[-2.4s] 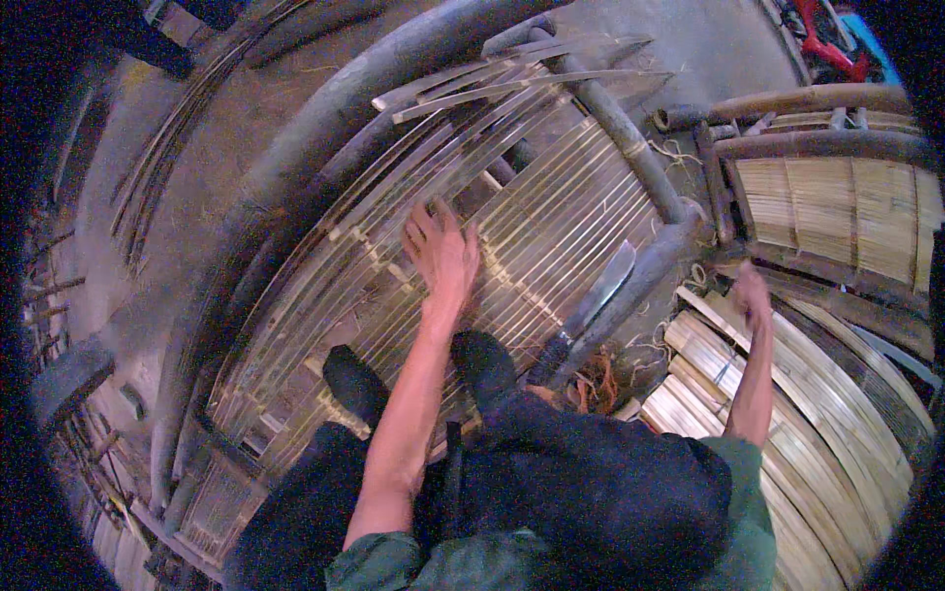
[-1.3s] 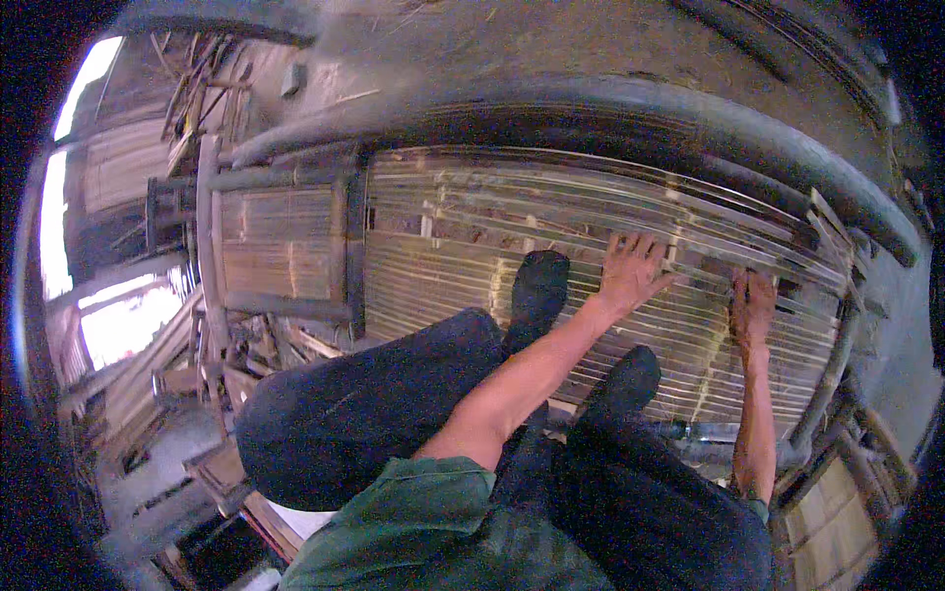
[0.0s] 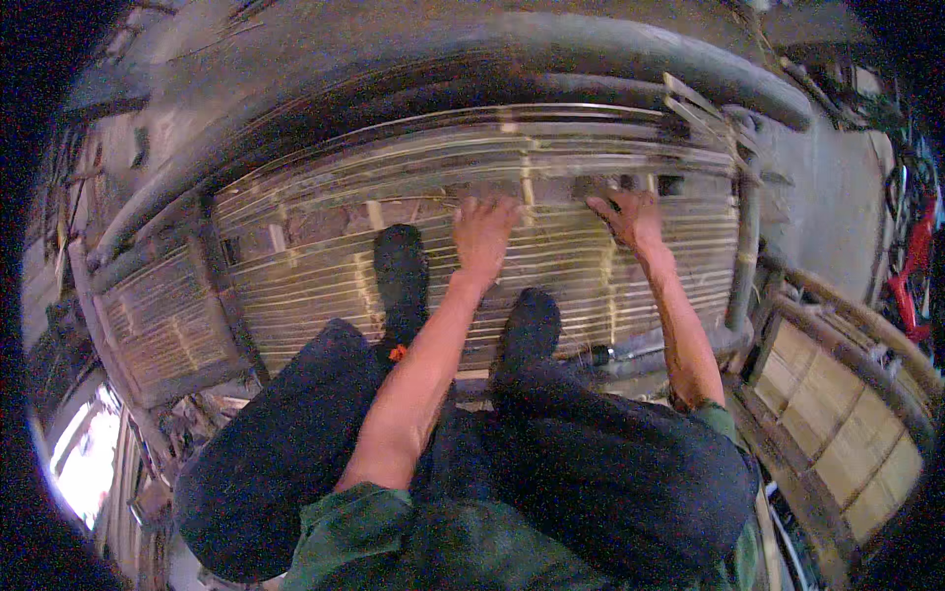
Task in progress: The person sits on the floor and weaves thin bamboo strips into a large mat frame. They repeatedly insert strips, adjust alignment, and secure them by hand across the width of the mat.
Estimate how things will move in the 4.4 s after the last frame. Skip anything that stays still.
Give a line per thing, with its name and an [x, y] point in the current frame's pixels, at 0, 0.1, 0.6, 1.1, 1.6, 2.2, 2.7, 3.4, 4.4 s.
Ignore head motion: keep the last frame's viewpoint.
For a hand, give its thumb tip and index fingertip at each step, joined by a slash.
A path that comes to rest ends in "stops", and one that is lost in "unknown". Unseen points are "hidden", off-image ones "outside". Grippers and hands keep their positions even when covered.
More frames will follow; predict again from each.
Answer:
long thin bamboo slat: [480, 208] [475, 210] [492, 203] [500, 216] [493, 235] [489, 216] stops
thin binding strand: hidden hidden hidden hidden hidden [680, 236] [694, 260] [632, 190] [785, 269]
left hand: [512, 217]/[509, 206] [516, 213]/[509, 205] [571, 197]/[565, 185] [592, 206]/[580, 195] [622, 207]/[607, 205] [635, 206]/[621, 205] [646, 216]/[627, 199] [624, 188]/[613, 191] [782, 292]/[764, 292]
right hand: [593, 205]/[607, 194] [594, 203]/[612, 199] [590, 198]/[606, 201] [691, 189]/[694, 186] [690, 191]/[689, 199] [674, 236]/[689, 227] [706, 280]/[706, 265] [643, 178]/[632, 202] [799, 249]/[778, 227]

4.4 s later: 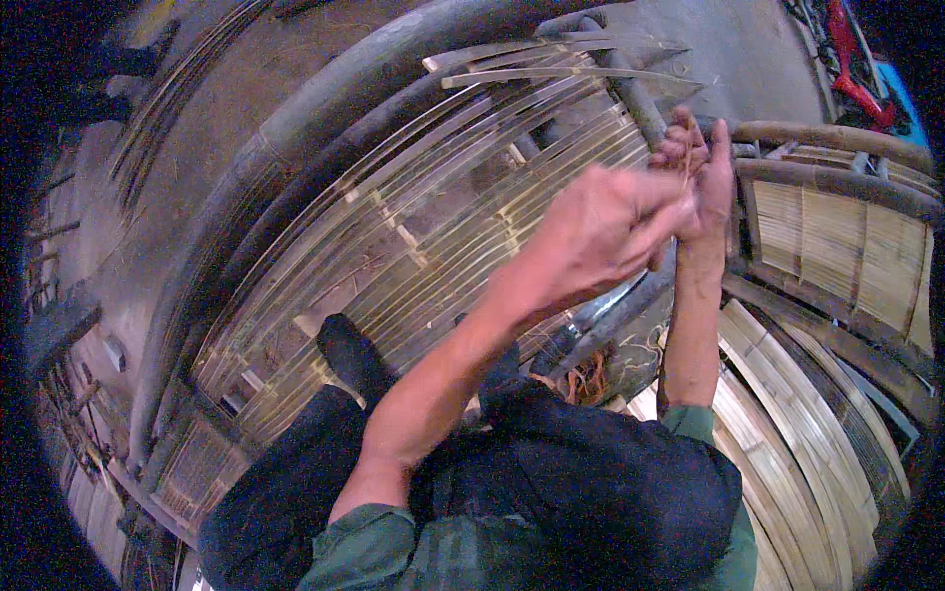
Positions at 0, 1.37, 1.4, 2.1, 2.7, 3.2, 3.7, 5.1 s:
thin binding strand: [688, 160] [497, 180] [497, 183] hidden hidden hidden hidden hidden
thin binding strand: hidden hidden hidden hidden [434, 236] [437, 235] [468, 270] [555, 224]
left hand: [680, 203]/[662, 212] [505, 183]/[502, 187] [507, 186]/[503, 189] [545, 241]/[539, 213] [407, 257]/[399, 253] [413, 258]/[402, 257] [434, 251]/[416, 243] [408, 250]/[403, 239]
right hand: [704, 120]/[663, 113] [498, 191]/[512, 200] [497, 193]/[510, 202] [749, 203]/[743, 217] [438, 233]/[453, 219] [438, 230]/[448, 215] [477, 269]/[479, 260] [617, 224]/[605, 204]

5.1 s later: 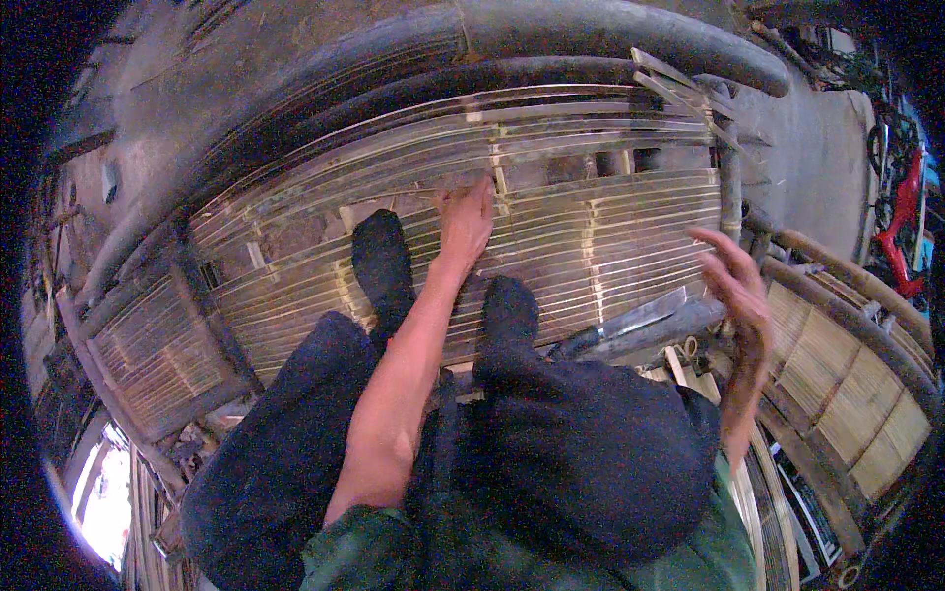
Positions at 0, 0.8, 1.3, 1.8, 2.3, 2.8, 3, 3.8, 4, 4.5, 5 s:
thin binding strand: [650, 236] [636, 187] [502, 176] [502, 183] [507, 186] [537, 190] [611, 166] [517, 167] [504, 177] [522, 123] [507, 177]
left hand: [493, 193]/[490, 180] [487, 187]/[481, 186] [483, 175]/[480, 176] [486, 173]/[499, 177] [498, 180]/[506, 186] [498, 183]/[489, 177] [567, 190]/[564, 165] [514, 155]/[504, 178] [501, 172]/[492, 192] [516, 141]/[502, 144] [495, 200]/[487, 188]
right hand: [702, 262]/[695, 242] [651, 202]/[642, 187] [500, 179]/[509, 191] [514, 188]/[507, 180] [511, 195]/[517, 193] [584, 190]/[573, 208] [676, 170]/[661, 183] [542, 159]/[518, 180] [520, 147]/[511, 199] [512, 188]/[513, 185] [513, 171]/[510, 193]

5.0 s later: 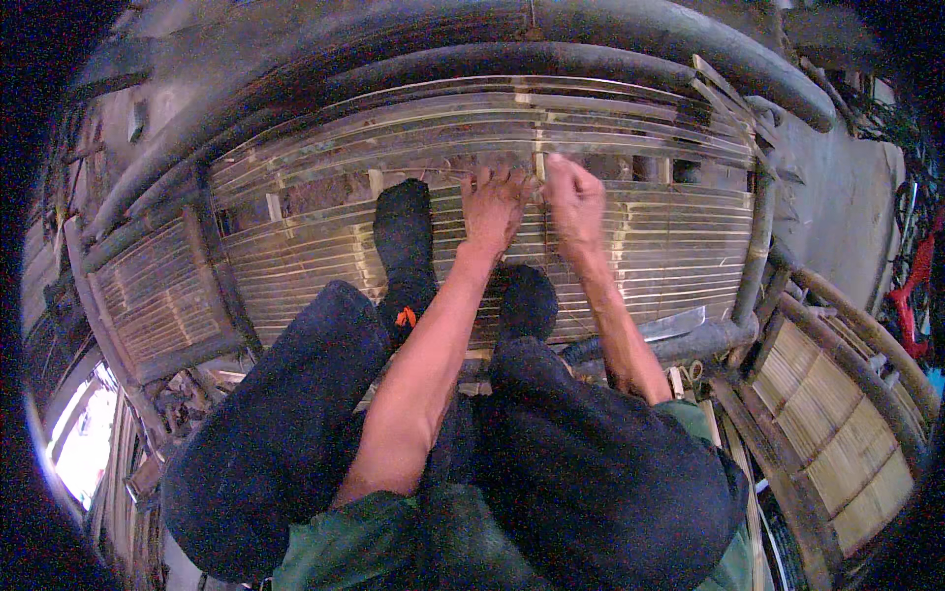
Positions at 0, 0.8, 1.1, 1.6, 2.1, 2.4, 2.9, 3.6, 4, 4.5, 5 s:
thin binding strand: hidden hidden hidden hidden [374, 244] [392, 158] [363, 192] [359, 195] [352, 195] [340, 193] [321, 208]
left hand: [525, 190]/[518, 177] [453, 14]/[441, 15] [221, 102]/[224, 88] [374, 201]/[371, 193] [388, 209]/[378, 189] [392, 185]/[390, 178] [398, 183]/[402, 175] [385, 176]/[391, 175] [381, 174]/[386, 176] [358, 170]/[375, 172] [355, 178]/[370, 180]
right hand: [550, 160]/[543, 182] [577, 215]/[584, 218] [464, 190]/[469, 183] [442, 221]/[454, 205] [471, 256]/[471, 231] [523, 175]/[532, 129] [393, 182]/[412, 184] [392, 172]/[391, 197] [394, 172]/[388, 196] [406, 181]/[414, 172] [396, 214]/[414, 215]

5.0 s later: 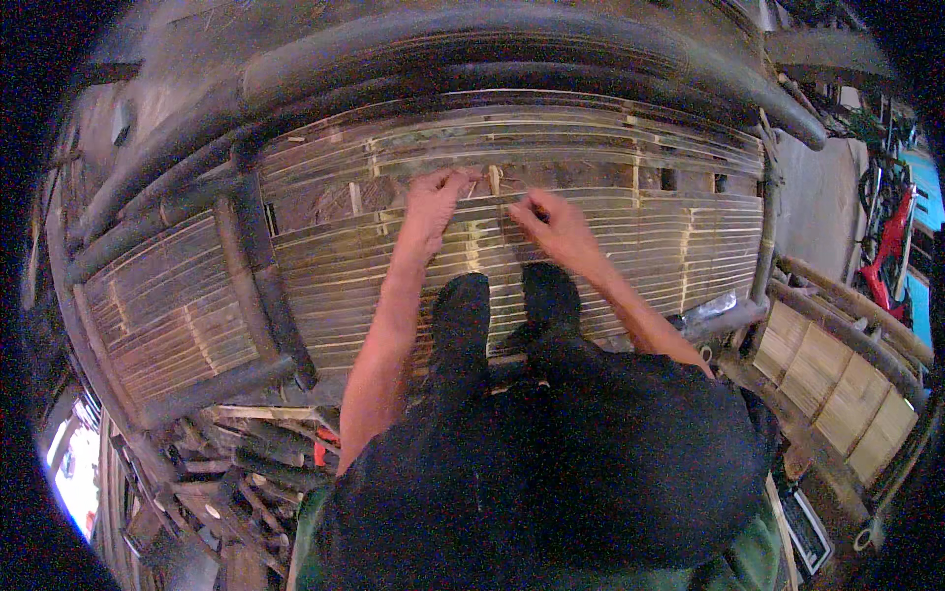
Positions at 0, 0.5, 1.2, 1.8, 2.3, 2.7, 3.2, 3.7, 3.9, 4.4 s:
thin binding strand: [496, 197] [518, 172] [442, 226] [526, 229] [522, 295] stops
thin binding strand: hidden hidden hidden hidden hidden [393, 248] [392, 103] [365, 205] stops
left hand: [471, 174]/[480, 178] [489, 208]/[496, 214] [445, 242]/[461, 282] [525, 284]/[520, 277] [345, 224]/[337, 216] [351, 219]/[345, 213] [361, 223]/[351, 214] [355, 207]/[350, 197] [363, 193]/[360, 182] [357, 195]/[357, 190]
right hand: [517, 215]/[526, 217] [585, 161]/[561, 171] [523, 176]/[498, 206] [524, 203]/[527, 218] [530, 170]/[537, 166] [392, 252]/[409, 243] [417, 139]/[398, 114] [364, 197]/[379, 195] [359, 190]/[367, 206] [377, 204]/[387, 202]

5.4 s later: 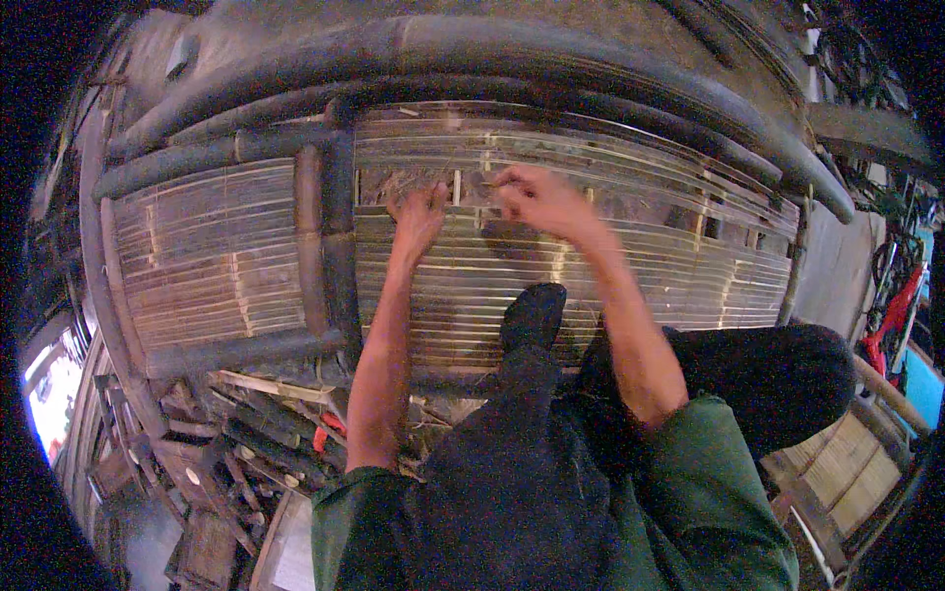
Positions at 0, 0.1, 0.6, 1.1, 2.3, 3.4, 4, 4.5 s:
thin binding strand: [484, 185] [575, 155] [450, 187] [476, 185] [472, 204] [442, 205] [411, 258] [349, 263]
left hand: [440, 190]/[437, 182] [438, 193]/[439, 184] [441, 201]/[446, 188] [436, 193]/[433, 196] [438, 194]/[429, 193] [416, 180]/[437, 189] [411, 237]/[429, 236] [365, 266]/[407, 296]
right hand: [508, 189]/[510, 179] [591, 164]/[587, 156] [465, 194]/[456, 173] [508, 194]/[513, 187] [505, 207]/[513, 199] [450, 209]/[452, 197] [419, 212]/[409, 253] [465, 170]/[456, 201]

